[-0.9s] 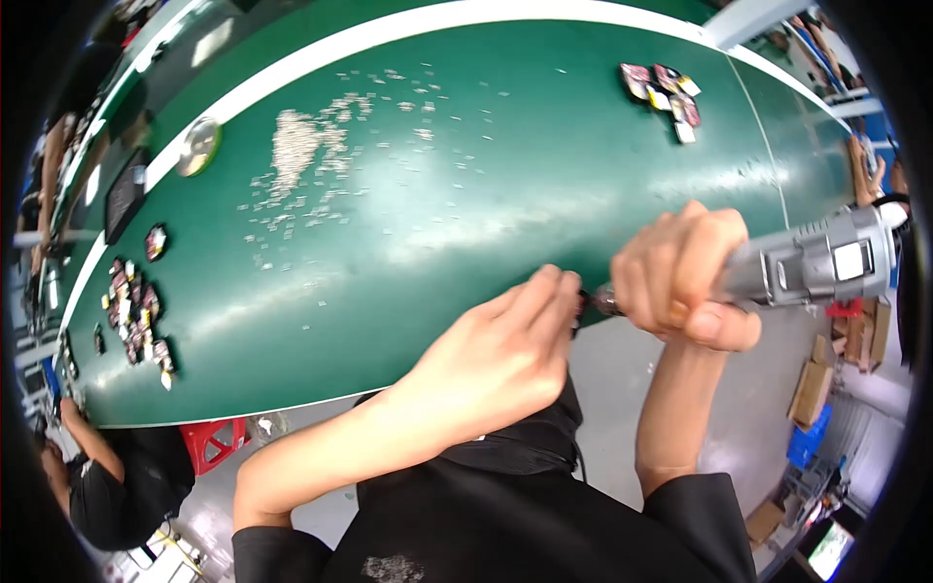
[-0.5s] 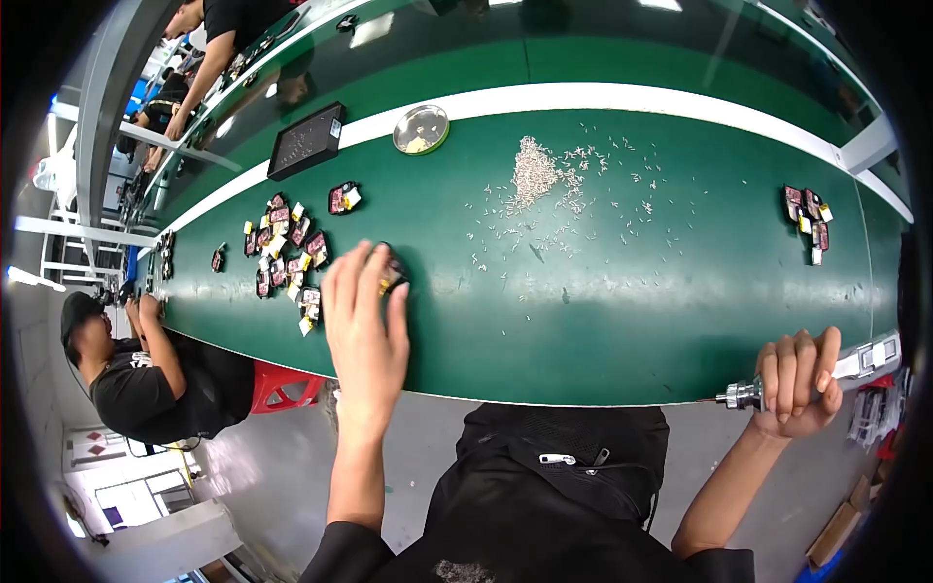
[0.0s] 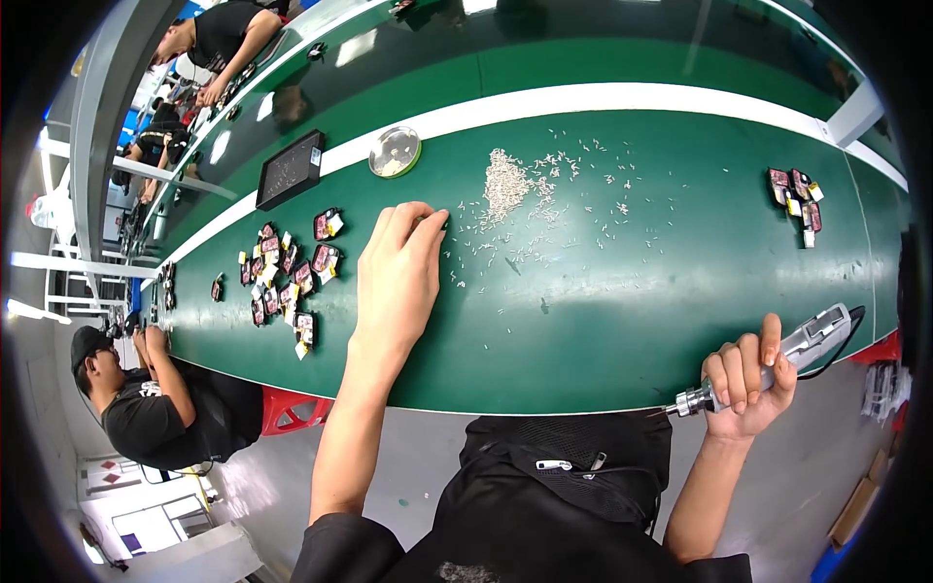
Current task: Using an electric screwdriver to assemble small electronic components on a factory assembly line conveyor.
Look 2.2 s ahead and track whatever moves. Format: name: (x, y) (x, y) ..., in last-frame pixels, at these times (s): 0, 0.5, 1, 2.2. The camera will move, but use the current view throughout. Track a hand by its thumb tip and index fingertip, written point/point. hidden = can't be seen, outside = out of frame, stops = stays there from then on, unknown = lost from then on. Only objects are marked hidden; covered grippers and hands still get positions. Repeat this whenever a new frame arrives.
silver electric screwdriver: (773, 364) (777, 367) (788, 383) (803, 405)
tiny silver screw: hidden hidden (615, 378) (684, 419)
left hand: (435, 235)/(437, 218) (427, 235)/(423, 232) (597, 375)/(606, 366) (675, 412)/(674, 410)
right hand: (782, 353)/(771, 359) (784, 360)/(771, 366) (801, 365)/(788, 369) (839, 389)/(830, 389)

